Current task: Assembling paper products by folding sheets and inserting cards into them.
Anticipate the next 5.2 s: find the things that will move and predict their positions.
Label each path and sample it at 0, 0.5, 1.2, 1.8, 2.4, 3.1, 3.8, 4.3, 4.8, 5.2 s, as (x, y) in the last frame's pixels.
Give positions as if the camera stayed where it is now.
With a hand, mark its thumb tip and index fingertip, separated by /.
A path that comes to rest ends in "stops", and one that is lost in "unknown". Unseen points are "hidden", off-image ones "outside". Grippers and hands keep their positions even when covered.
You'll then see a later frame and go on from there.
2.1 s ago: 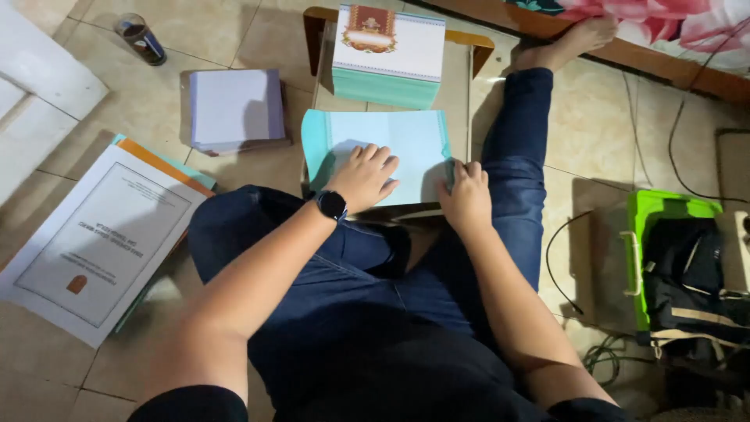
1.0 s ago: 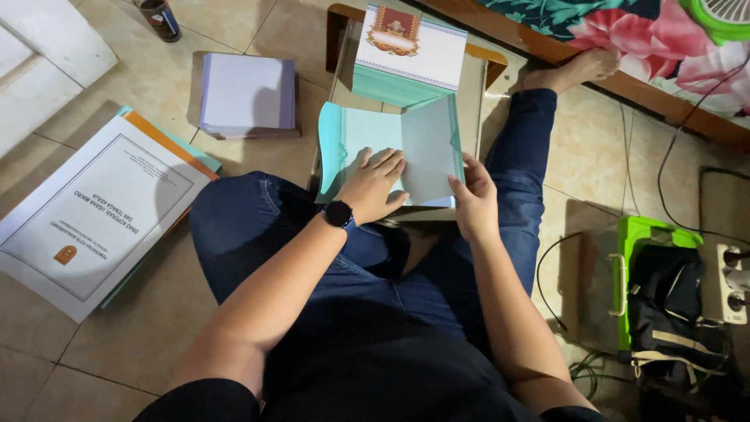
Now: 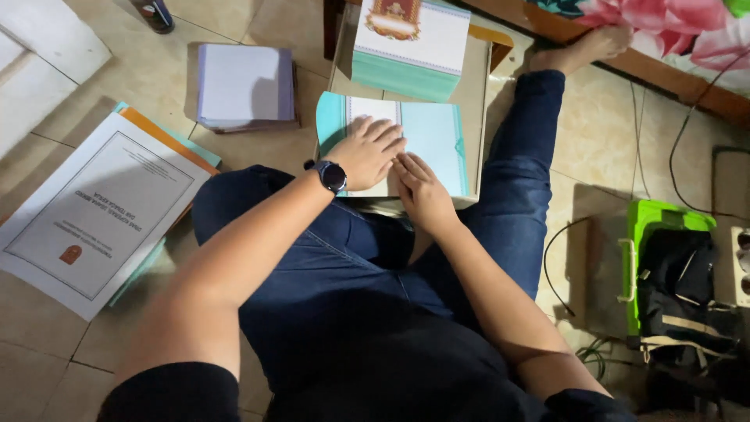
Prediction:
turquoise and white invitation sheet: (373, 141) (377, 149) (378, 145) (380, 146) (373, 147) (373, 155) (392, 149) (387, 150) (382, 153) (390, 150)
left hand: (390, 162)/(404, 140) (385, 155)/(391, 124) (385, 150)/(388, 118) (389, 150)/(390, 117) (389, 148)/(401, 128) (393, 155)/(399, 137) (403, 143)/(410, 113) (396, 137)/(397, 108) stops
right hand: (399, 182)/(394, 161) (398, 139)/(396, 110) (394, 147)/(397, 115) (400, 136)/(403, 108) (407, 179)/(431, 134) (466, 148)/(471, 127) (427, 161)/(437, 136) (431, 172)/(418, 153) (406, 153)/(405, 122) (405, 147)/(405, 116)

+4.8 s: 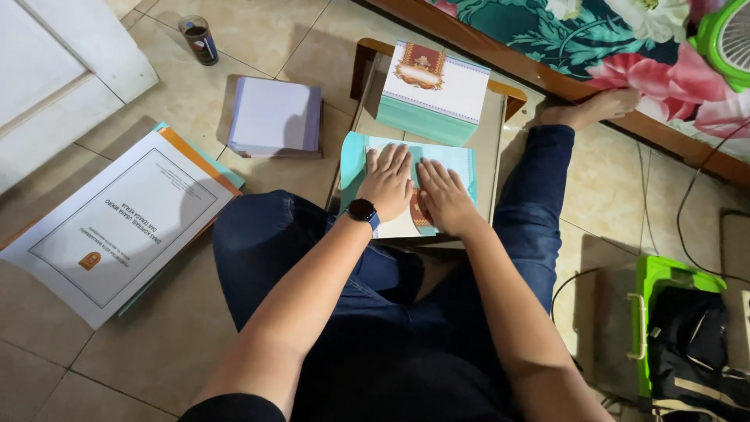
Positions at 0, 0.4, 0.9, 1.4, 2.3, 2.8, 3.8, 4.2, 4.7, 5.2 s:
turquoise and white invitation sheet: (396, 191) (404, 188) (404, 186) (399, 189) (412, 190) (403, 187) (398, 187) stops
left hand: (411, 180)/(409, 155) (413, 180)/(410, 153) (412, 179)/(410, 152) (412, 181)/(412, 153) (426, 196)/(429, 192) (422, 186)/(424, 181) (407, 173)/(403, 146) stops
right hand: (419, 193)/(420, 164) (419, 187)/(420, 158) (419, 183)/(418, 153) (428, 223)/(431, 189) (461, 199)/(458, 185) (432, 213)/(428, 211) (418, 198)/(420, 169) (421, 202)/(419, 172) (419, 201)/(418, 173) (415, 194)/(418, 164)

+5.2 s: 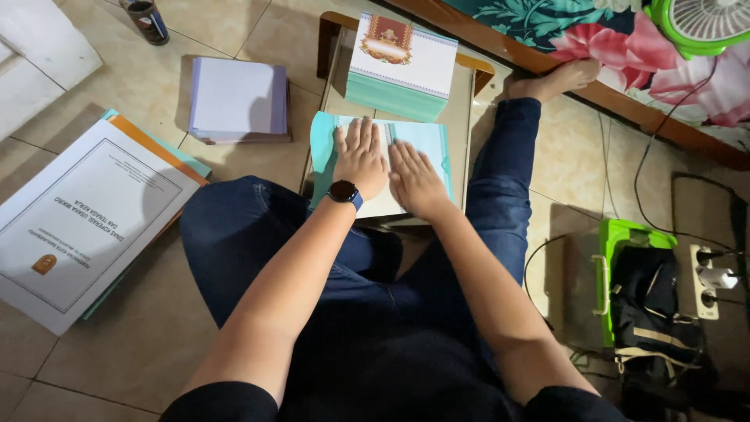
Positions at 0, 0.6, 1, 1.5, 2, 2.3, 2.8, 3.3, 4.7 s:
turquoise and white invitation sheet: (369, 169) (378, 168) (402, 138) (420, 42) (413, 58) (410, 57) (407, 58) (403, 53) (407, 63)
left hand: (380, 155)/(375, 126) (378, 207)/(386, 190) (351, 144)/(344, 139) (374, 73)/(371, 43) (373, 84)/(366, 60) (374, 84)/(367, 64) (384, 72)/(368, 56) (378, 60)/(362, 36) (411, 210)/(404, 169)
right hand: (392, 175)/(393, 144) (449, 173)/(433, 155) (432, 177)/(432, 156) (449, 87)/(448, 88) (428, 113)/(450, 80) (431, 64)/(447, 37) (405, 77)/(427, 44) (404, 80)/(426, 42) (437, 194)/(453, 179)

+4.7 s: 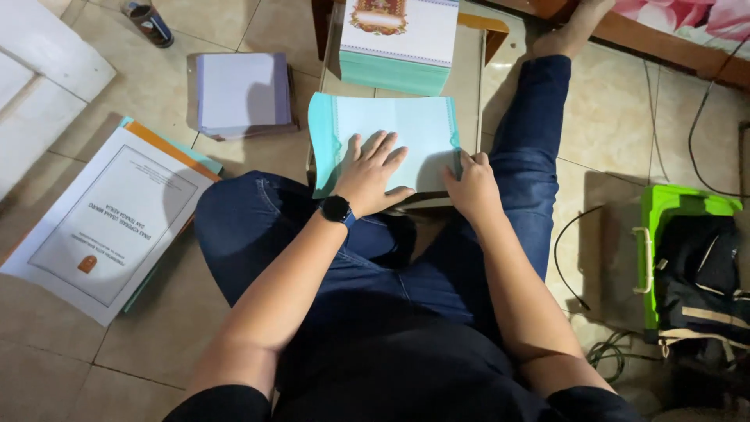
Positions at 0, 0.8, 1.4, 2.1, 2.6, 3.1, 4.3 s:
turquoise and white invitation sheet: (387, 144) (394, 143) (395, 144) (367, 145) (367, 143) (368, 143) (373, 141)
left hand: (413, 192)/(405, 149) (411, 195)/(400, 146) (398, 197)/(392, 153) (381, 153)/(390, 125) (375, 141)/(375, 110) (373, 138)/(374, 108) (388, 145)/(407, 127)
right hand: (444, 172)/(461, 154) (460, 170)/(462, 159) (388, 193)/(412, 141) (398, 184)/(392, 161) (387, 146)/(387, 113) (384, 134)/(386, 101) (431, 141)/(433, 117)

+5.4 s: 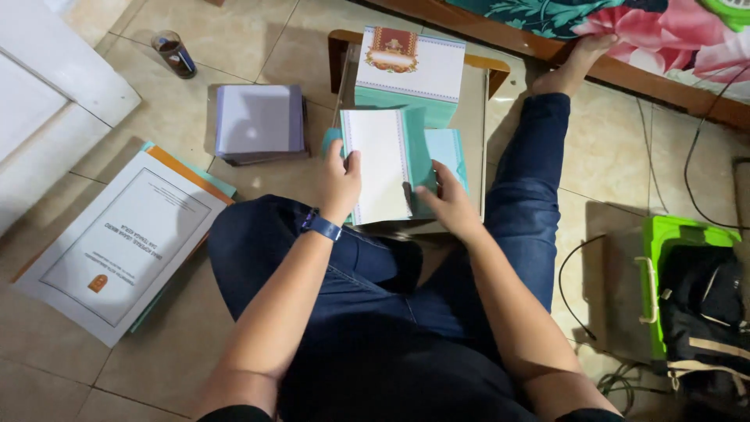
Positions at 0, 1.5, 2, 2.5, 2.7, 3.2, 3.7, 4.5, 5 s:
left hand: (357, 154)/(346, 143) (386, 167)/(386, 142) (385, 167)/(383, 143) (387, 168)/(388, 143) (383, 166)/(382, 141) (391, 178)/(415, 172) (383, 173)/(403, 167) (395, 168)/(390, 142) (389, 165)/(385, 137)
right hand: (418, 191)/(429, 160) (400, 178)/(393, 150) (394, 159)/(387, 132) (407, 208)/(405, 176) (406, 206)/(403, 173) (451, 176)/(433, 166) (433, 183)/(427, 169) (410, 197)/(403, 165) (394, 163)/(392, 132)

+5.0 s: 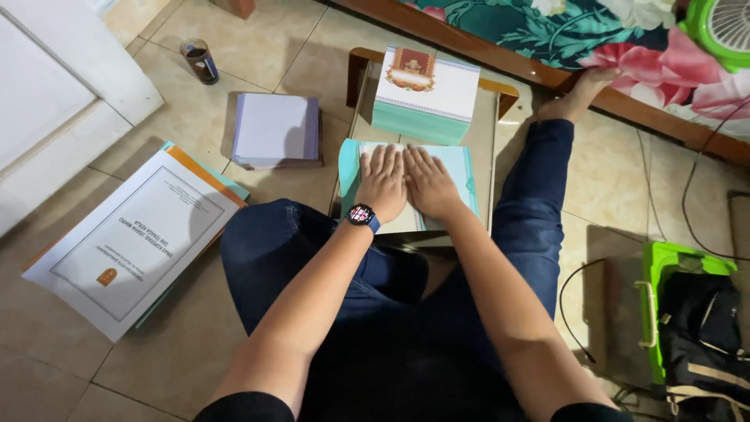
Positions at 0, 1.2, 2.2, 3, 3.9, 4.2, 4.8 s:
turquoise and white invitation sheet: (390, 188) (390, 188) (443, 81) (432, 87) (426, 81) stops
left hand: (401, 180)/(398, 154) (408, 251)/(406, 197) (399, 95)/(377, 55) (392, 113)/(380, 73) (437, 232)/(421, 185) (433, 233)/(420, 187) (432, 236)/(419, 191)
right hand: (406, 178)/(405, 149) (432, 207)/(427, 184) (478, 113)/(481, 102) (460, 132)/(475, 109) (472, 210)/(478, 188) (478, 214)/(482, 192) (476, 201)/(479, 195)

